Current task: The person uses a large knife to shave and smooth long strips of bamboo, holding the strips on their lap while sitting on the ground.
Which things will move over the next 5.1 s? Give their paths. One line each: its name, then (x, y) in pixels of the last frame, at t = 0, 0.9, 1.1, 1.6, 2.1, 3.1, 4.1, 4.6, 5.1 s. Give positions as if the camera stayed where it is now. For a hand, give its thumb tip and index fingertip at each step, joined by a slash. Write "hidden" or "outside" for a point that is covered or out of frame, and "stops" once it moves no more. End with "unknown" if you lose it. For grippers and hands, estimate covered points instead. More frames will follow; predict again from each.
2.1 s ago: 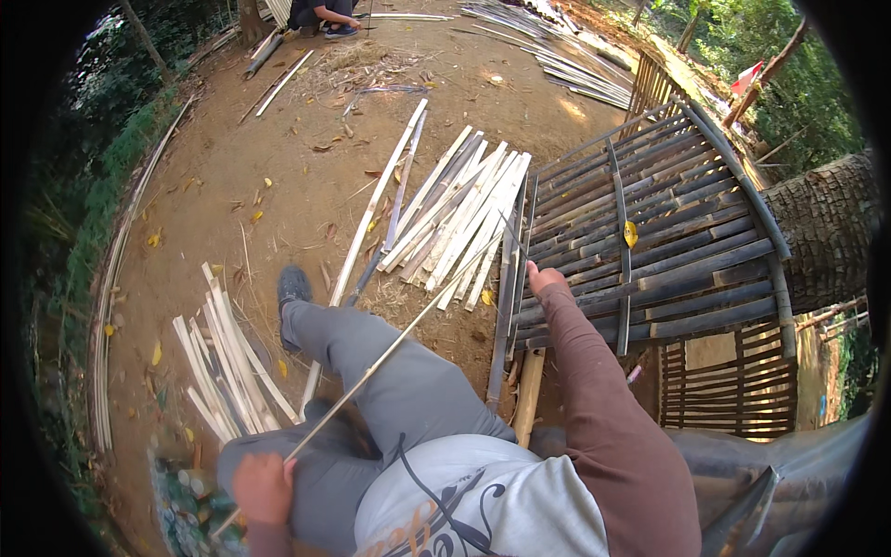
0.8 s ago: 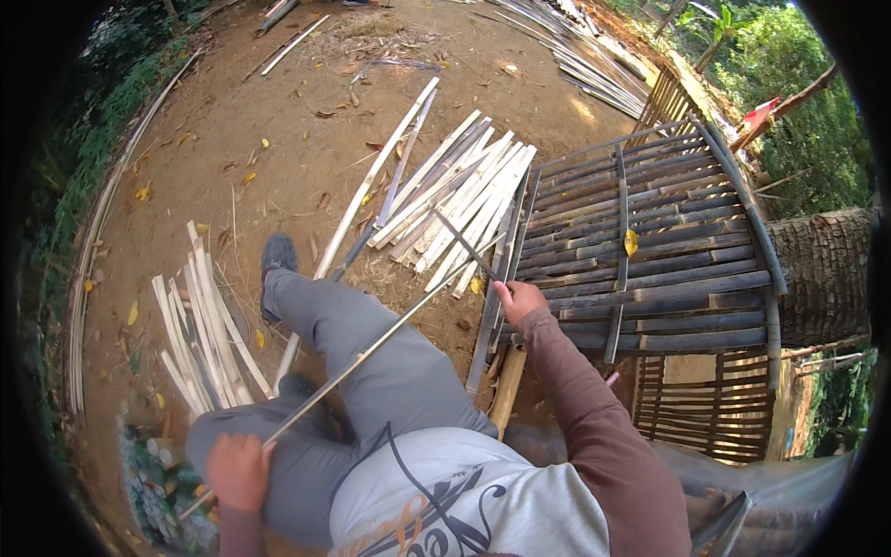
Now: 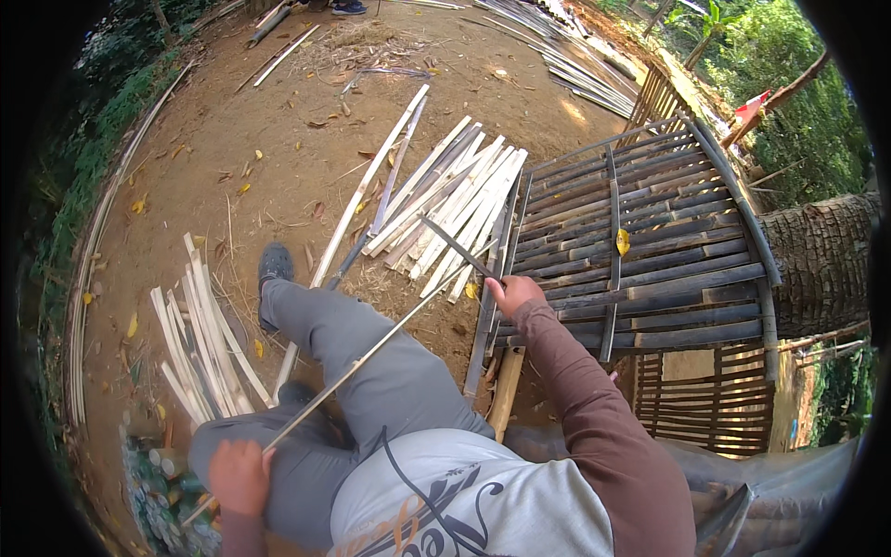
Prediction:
large dark-bladed knife: (462, 252) (455, 256) (470, 246) (431, 270) (408, 297) (454, 257) (393, 319) (521, 229) (468, 258)
right hand: (488, 279)/(504, 290) (483, 287)/(498, 300) (481, 279)/(497, 293) (464, 311)/(477, 309) (456, 327)/(461, 323) (482, 304)/(489, 302) (445, 352)/(451, 346) (521, 274)/(525, 275) (491, 303)/(496, 302)

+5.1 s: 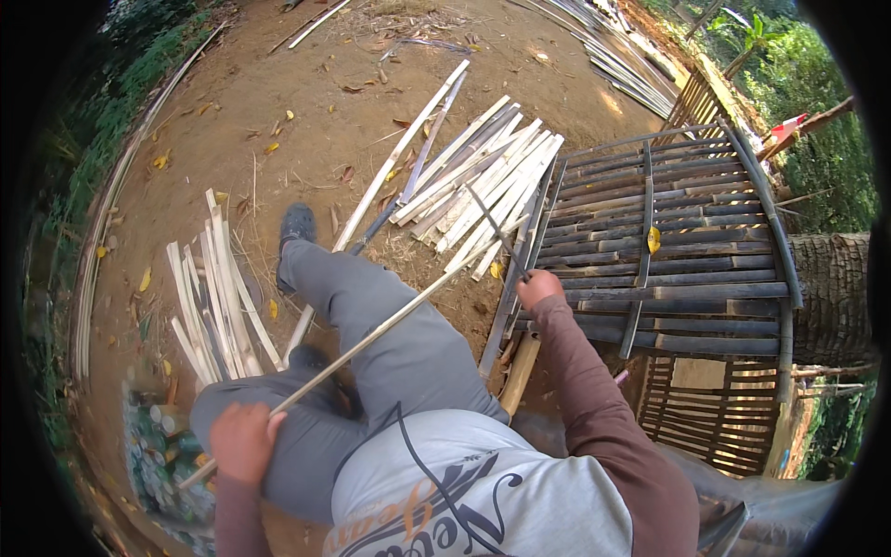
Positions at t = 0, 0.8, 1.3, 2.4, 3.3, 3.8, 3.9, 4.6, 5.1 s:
large dark-bladed knife: (500, 234) (485, 238) (474, 238) (437, 277) (473, 247) (540, 234) (561, 232) (444, 260) (517, 214)
left hand: (280, 419)/(261, 427) (280, 417)/(259, 425) (280, 414)/(260, 424) (285, 421)/(267, 411) (286, 427)/(270, 429) (282, 436)/(265, 442) (284, 437)/(267, 443) (309, 419)/(295, 419) (304, 425)/(291, 423)
right hand: (519, 282)/(523, 282) (507, 286)/(514, 284) (500, 292)/(504, 289) (480, 319)/(485, 316) (501, 298)/(506, 297) (544, 263)/(550, 266) (561, 263)/(568, 269) (476, 307)/(478, 305) (524, 263)/(528, 265)

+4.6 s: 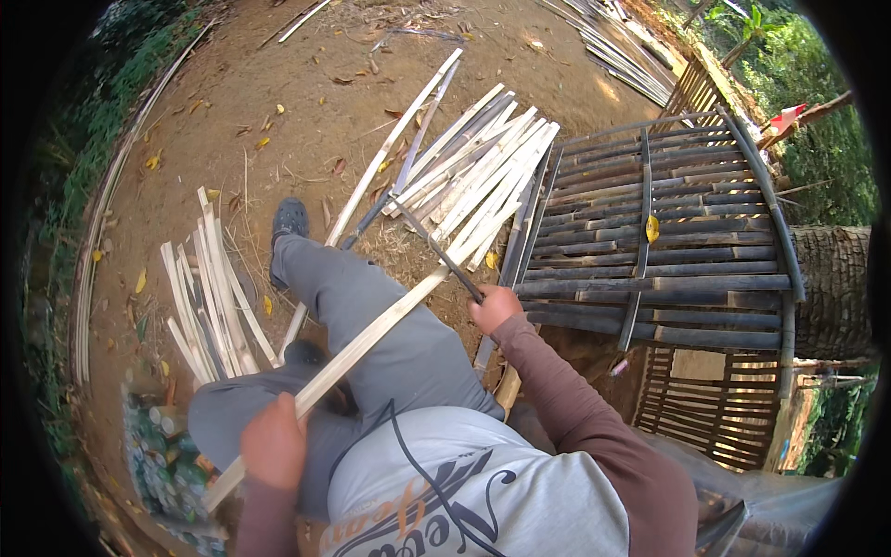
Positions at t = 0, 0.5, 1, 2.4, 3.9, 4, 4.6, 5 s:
large dark-bladed knife: (440, 252) (514, 204) (432, 290) (545, 198) hidden hidden (416, 200) (417, 288)
long pale bamboo strip: (370, 337) (373, 336) (380, 335) (394, 334) outside outside (418, 228) (439, 315)
left hand: (303, 417)/(289, 417) (298, 423)/(286, 421) (319, 414)/(302, 413) (341, 391)/(323, 391) (406, 251)/(408, 208) (386, 247)/(393, 214) (339, 376)/(338, 397) (375, 398)/(367, 418)
right hand: (472, 300)/(475, 298) (521, 255)/(526, 257) (467, 329)/(479, 319) (521, 247)/(520, 257) unknown

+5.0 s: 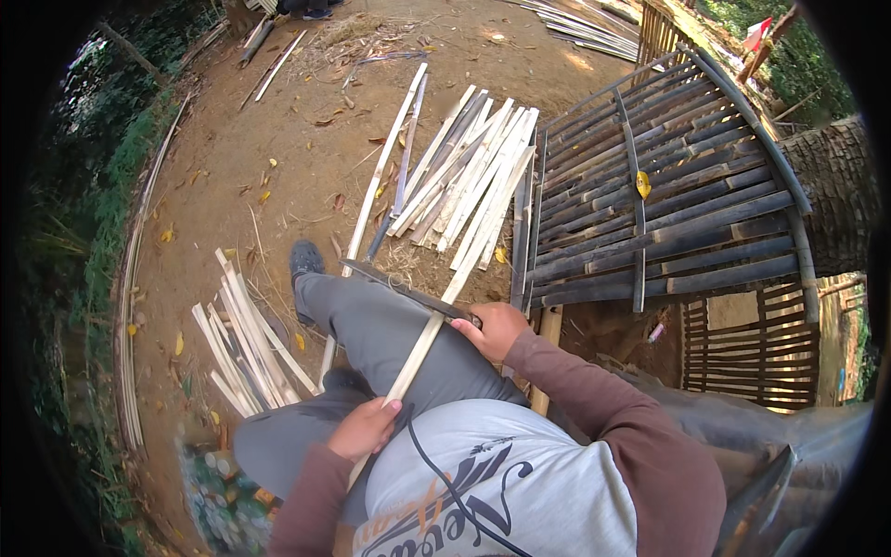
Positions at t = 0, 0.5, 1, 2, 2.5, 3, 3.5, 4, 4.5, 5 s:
large dark-bladed knife: (416, 295) (411, 265) (419, 257) (507, 222) (440, 284) (439, 285) (457, 248) (463, 231) (584, 166) (427, 289)
long pale bamboo strip: (440, 315) (428, 291) (417, 295) (416, 329) (413, 332) (417, 326) (421, 325) (420, 322) (401, 332) (415, 317)
left hand: (396, 402)/(392, 422) (396, 393)/(396, 413) (382, 402)/(381, 420) (372, 429)/(353, 424) (386, 401)/(368, 400) (388, 400)/(371, 407) (390, 394)/(376, 408) (388, 393)/(374, 406) (353, 417)/(335, 426) (382, 390)/(362, 400)
right hand: (453, 322)/(476, 323) (449, 292)/(474, 288) (453, 280)/(475, 284) (524, 267)/(527, 292) (469, 313)/(490, 315) (479, 304)/(501, 304) (481, 289)/(500, 294) (495, 269)/(513, 275) (588, 193)/(593, 219) (465, 307)/(487, 313)

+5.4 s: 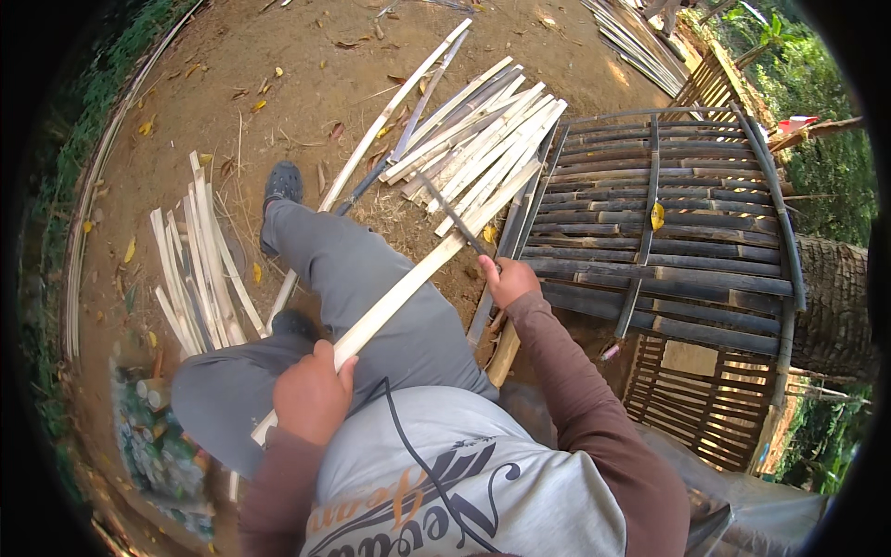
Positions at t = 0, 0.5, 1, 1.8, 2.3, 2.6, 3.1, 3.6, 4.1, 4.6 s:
large dark-bladed knife: (458, 223) (467, 196) (521, 189) (529, 194) (455, 225) (467, 218) (450, 226) (440, 225) (458, 212) (562, 198)
long pale bamboo strip: (404, 290) (409, 277) (387, 286) (391, 295) (388, 299) (387, 299) (382, 301) (377, 301) (382, 296) (403, 294)
left hand: (350, 361)/(327, 367) (342, 361)/(319, 371) (310, 376)/(290, 385) (317, 381)/(293, 382) (317, 385)/(294, 385) (317, 384)/(294, 385) (315, 385)/(293, 386) (318, 380)/(295, 381) stops
right hand: (480, 256)/(494, 272) (489, 248)/(498, 264) (530, 221)/(534, 240) (538, 221)/(547, 241) (495, 257)/(506, 269) (497, 254)/(508, 266) (488, 258)/(500, 271) (484, 254)/(495, 265) (489, 251)/(498, 263) (561, 224)/(554, 245)

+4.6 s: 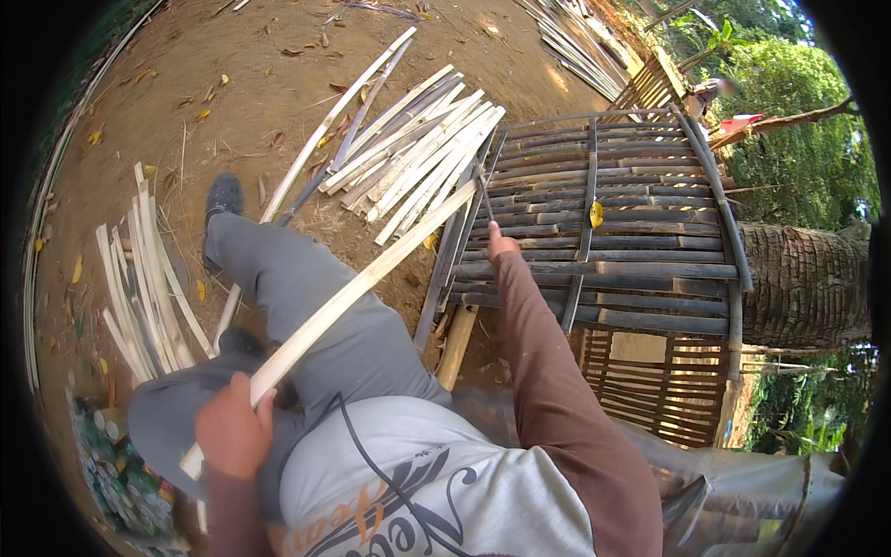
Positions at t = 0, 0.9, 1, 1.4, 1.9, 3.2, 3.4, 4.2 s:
large dark-bladed knife: (487, 198) (377, 246) (391, 234) (386, 239) (442, 212) (451, 213) (380, 246) (427, 216)
long pale bamboo strip: (337, 305) (319, 305) (316, 311) (322, 297) (344, 276) (329, 281) (329, 288) (319, 309)
right hand: (488, 222)/(482, 244) (409, 278)/(425, 285) (414, 268)/(427, 279) (412, 267)/(422, 283) (440, 254)/(446, 270) (455, 265)/(466, 276) (412, 279)/(424, 296) (440, 240)/(445, 260)

